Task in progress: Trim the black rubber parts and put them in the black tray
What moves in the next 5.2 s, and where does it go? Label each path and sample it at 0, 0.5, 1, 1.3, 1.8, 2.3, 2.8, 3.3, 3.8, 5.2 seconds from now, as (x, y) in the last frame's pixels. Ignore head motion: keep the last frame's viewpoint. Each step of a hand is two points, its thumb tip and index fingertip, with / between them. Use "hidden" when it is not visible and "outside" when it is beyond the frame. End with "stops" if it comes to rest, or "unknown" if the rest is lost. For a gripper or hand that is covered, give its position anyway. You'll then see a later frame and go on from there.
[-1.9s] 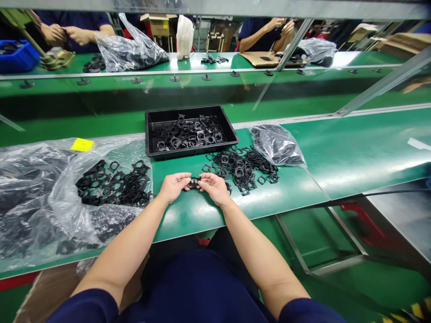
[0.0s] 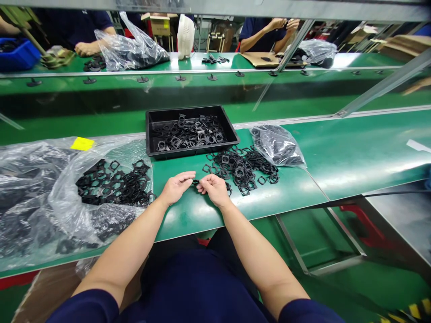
left hand: (192, 181)/(195, 177) (195, 184)/(194, 181) (195, 186)/(192, 182) (196, 188)/(194, 183) (193, 183)/(192, 173) (195, 186)/(195, 179) (196, 187)/(197, 184) (196, 186)/(194, 177) (196, 187)/(195, 180) (197, 191)/(193, 184)

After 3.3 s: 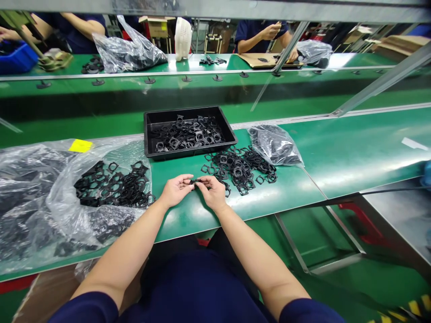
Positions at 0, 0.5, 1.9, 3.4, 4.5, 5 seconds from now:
left hand: (194, 187)/(192, 178) (194, 187)/(194, 181) (196, 192)/(192, 185) (195, 189)/(194, 184) (196, 189)/(196, 188) (188, 183)/(191, 182)

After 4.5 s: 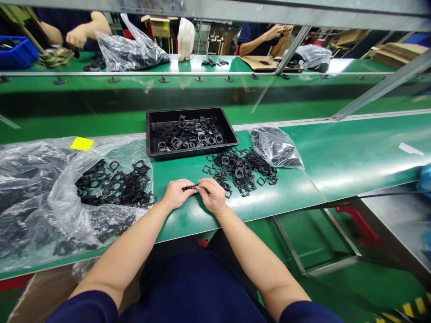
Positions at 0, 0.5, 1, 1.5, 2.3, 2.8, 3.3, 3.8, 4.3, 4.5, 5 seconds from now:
small black ring: hidden hidden hidden hidden hidden (206, 170) (203, 170) (205, 170) (205, 170) (205, 171) (190, 180)
black rubber part: hidden hidden hidden hidden hidden hidden hidden (141, 172) (139, 172) (152, 172) (184, 181)
left hand: (198, 190)/(198, 189) (189, 183)/(193, 183) (191, 184)/(192, 179) (192, 182)/(189, 174) (187, 179)/(184, 167) (189, 183)/(190, 176) (182, 180)/(183, 174) (144, 175)/(145, 169) (143, 176)/(141, 169) (160, 177)/(156, 165) (186, 185)/(186, 175)
right hand: (199, 187)/(198, 188) (198, 186)/(197, 188) (199, 183)/(199, 184) (198, 185)/(198, 182) (194, 177)/(198, 176) (204, 174)/(206, 167) (206, 172)/(206, 167) (212, 171)/(207, 165) (209, 171)/(207, 168) (209, 171)/(207, 168) (191, 178)/(192, 174)

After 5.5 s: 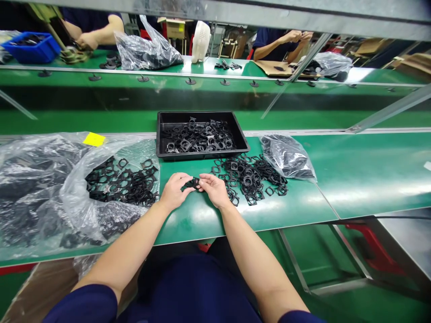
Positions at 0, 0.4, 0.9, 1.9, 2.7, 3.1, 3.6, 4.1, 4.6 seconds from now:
left hand: (193, 188)/(193, 179) (198, 192)/(198, 183) (200, 192)/(199, 183) (191, 182)/(189, 174) (190, 183)/(187, 173) (190, 183)/(187, 174) (190, 182)/(187, 174) (190, 182)/(190, 177) (191, 181)/(190, 177)

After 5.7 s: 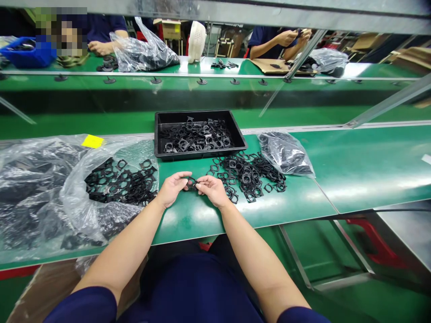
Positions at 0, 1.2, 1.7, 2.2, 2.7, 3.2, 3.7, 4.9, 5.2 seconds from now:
left hand: (189, 181)/(191, 174) (192, 184)/(196, 179) (191, 186)/(196, 179) (190, 184)/(197, 184) (194, 188)/(195, 183) (194, 189)/(198, 183) (194, 189)/(197, 183) (194, 186)/(194, 183) (192, 183)/(193, 183)

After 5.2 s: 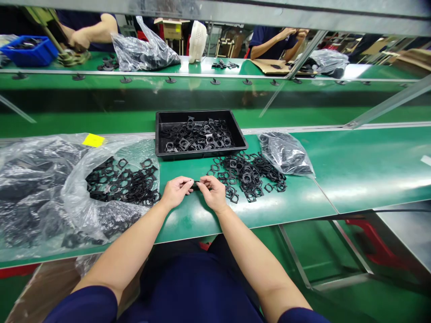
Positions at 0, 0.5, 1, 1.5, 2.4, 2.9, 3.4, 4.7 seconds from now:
left hand: (193, 182)/(194, 183) (192, 183)/(195, 182) (191, 184)/(194, 182) (190, 179)/(191, 176) (193, 184)/(190, 176) (191, 180)/(188, 172) (192, 182)/(192, 177) (175, 173)/(173, 166)
right hand: (199, 183)/(199, 181) (202, 180)/(200, 176) (201, 179)/(196, 179) (199, 181)/(199, 183) (199, 185)/(200, 186) (210, 164)/(213, 157) (207, 176)/(205, 173) (208, 177)/(205, 173)

